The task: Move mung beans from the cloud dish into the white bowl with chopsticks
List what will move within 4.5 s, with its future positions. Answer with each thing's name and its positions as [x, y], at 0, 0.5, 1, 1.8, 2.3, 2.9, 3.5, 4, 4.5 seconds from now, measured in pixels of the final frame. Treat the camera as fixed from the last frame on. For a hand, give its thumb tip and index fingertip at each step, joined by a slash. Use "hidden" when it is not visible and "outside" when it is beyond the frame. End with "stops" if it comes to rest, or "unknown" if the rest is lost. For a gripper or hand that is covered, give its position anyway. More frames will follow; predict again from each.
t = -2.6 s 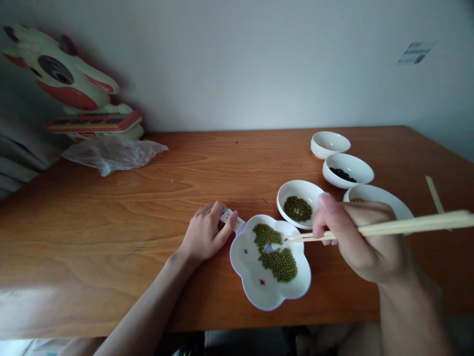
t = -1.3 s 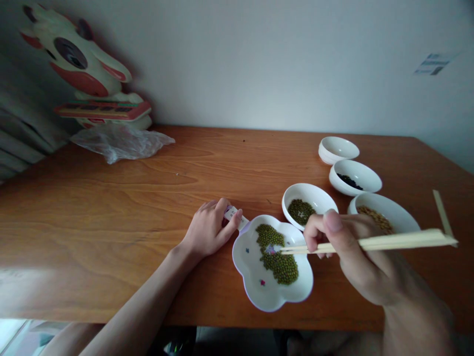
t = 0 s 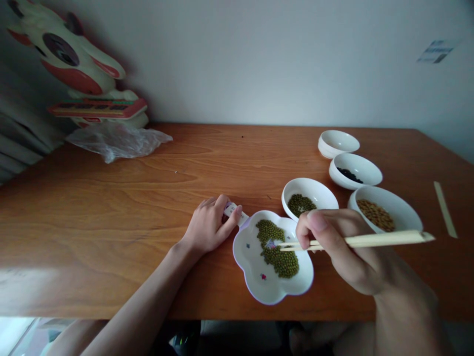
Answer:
pair of wooden chopsticks: [341, 242] [349, 241] [350, 241] [345, 238] [382, 227] [371, 244] [353, 235] stops
right hand: [306, 222]/[309, 250] [315, 216]/[317, 252] [319, 216]/[316, 251] [314, 211]/[315, 248] [454, 190]/[371, 226] [348, 212]/[339, 253] [327, 209]/[326, 246] [327, 208]/[327, 246] [325, 209]/[323, 246]

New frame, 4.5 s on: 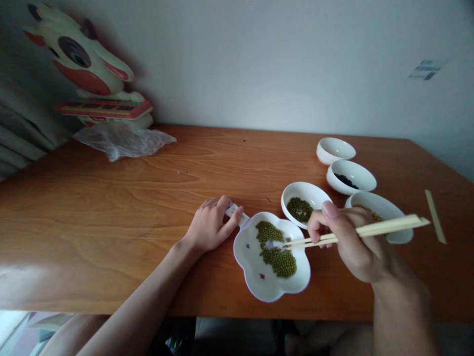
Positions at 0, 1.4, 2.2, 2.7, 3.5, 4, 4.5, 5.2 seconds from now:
pair of wooden chopsticks: [344, 234] [344, 234] [388, 230] [345, 234] [339, 233] [400, 220] [339, 239] [330, 235]
right hand: [322, 210]/[320, 246] [320, 208]/[315, 244] [415, 191]/[355, 234] [330, 210]/[322, 248] [315, 209]/[318, 247] [463, 187]/[367, 219] [315, 212]/[307, 252] [308, 210]/[303, 249]

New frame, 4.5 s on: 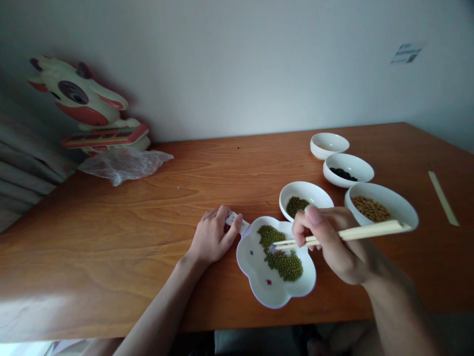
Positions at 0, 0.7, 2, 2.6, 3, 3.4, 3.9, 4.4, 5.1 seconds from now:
pair of wooden chopsticks: [332, 236] [324, 233] [320, 233] [323, 233] [320, 232] [320, 233] [319, 235] [321, 234] [403, 214]
right hand: [304, 213]/[305, 253] [299, 211]/[301, 250] [294, 211]/[299, 252] [299, 210]/[303, 251] [296, 209]/[302, 250] [295, 209]/[299, 250] [293, 214]/[301, 253] [295, 211]/[301, 251] [415, 175]/[355, 214]

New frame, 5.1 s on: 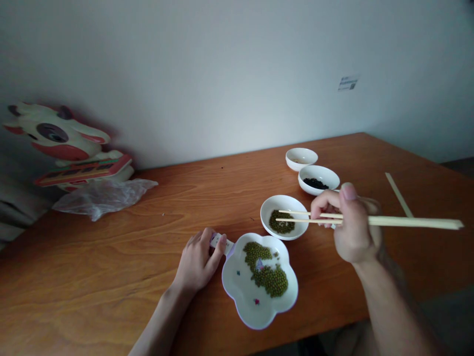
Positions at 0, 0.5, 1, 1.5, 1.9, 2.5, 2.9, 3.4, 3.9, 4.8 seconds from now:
pair of wooden chopsticks: [347, 220] [298, 263] [291, 252] [293, 265] [290, 264] [290, 264] [292, 261] [292, 259] [320, 232] [311, 270]
right hand: [346, 188]/[317, 223] [273, 240]/[282, 277] [294, 222]/[285, 263] [302, 235]/[291, 275] [291, 238]/[287, 277] [287, 235]/[285, 276] [291, 232]/[288, 274] [286, 231]/[286, 273] [367, 196]/[323, 233] [303, 247]/[296, 282]

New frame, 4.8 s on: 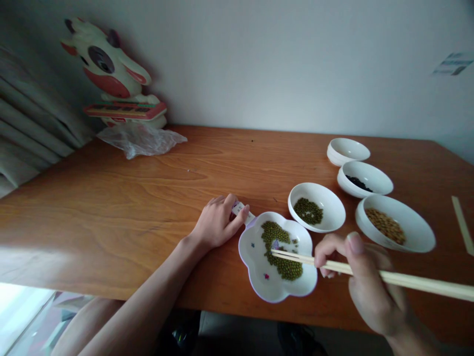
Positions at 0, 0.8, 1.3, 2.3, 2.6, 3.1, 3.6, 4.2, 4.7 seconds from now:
pair of wooden chopsticks: [351, 269] [349, 262] [344, 262] [339, 257] [331, 251] [333, 246] [332, 245] [332, 246] [346, 244]
right hand: [350, 242]/[323, 273] [368, 238]/[328, 269] [352, 236]/[317, 270] [327, 225]/[310, 264] [315, 217]/[301, 255] [323, 212]/[310, 257] [321, 213]/[308, 255] [317, 216]/[306, 258] [347, 207]/[319, 256]

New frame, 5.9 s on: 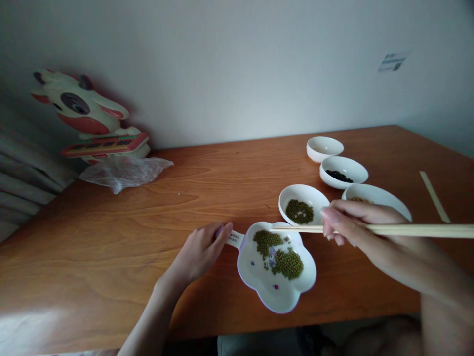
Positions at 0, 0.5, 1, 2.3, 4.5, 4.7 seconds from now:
pair of wooden chopsticks: [351, 229] [356, 226] [362, 226] [330, 229] hidden hidden
cloud-shaped dish with purple rim and handle: [276, 266] [278, 266] [276, 262] [266, 265] stops
left hand: [231, 229]/[224, 245] [227, 224]/[223, 245] [228, 224]/[219, 246] [222, 215]/[221, 232] [230, 223]/[226, 236] [229, 223]/[224, 236]
right hand: [325, 218]/[330, 236] [327, 212]/[333, 234] [338, 205]/[339, 239] [303, 236]/[304, 252] unknown

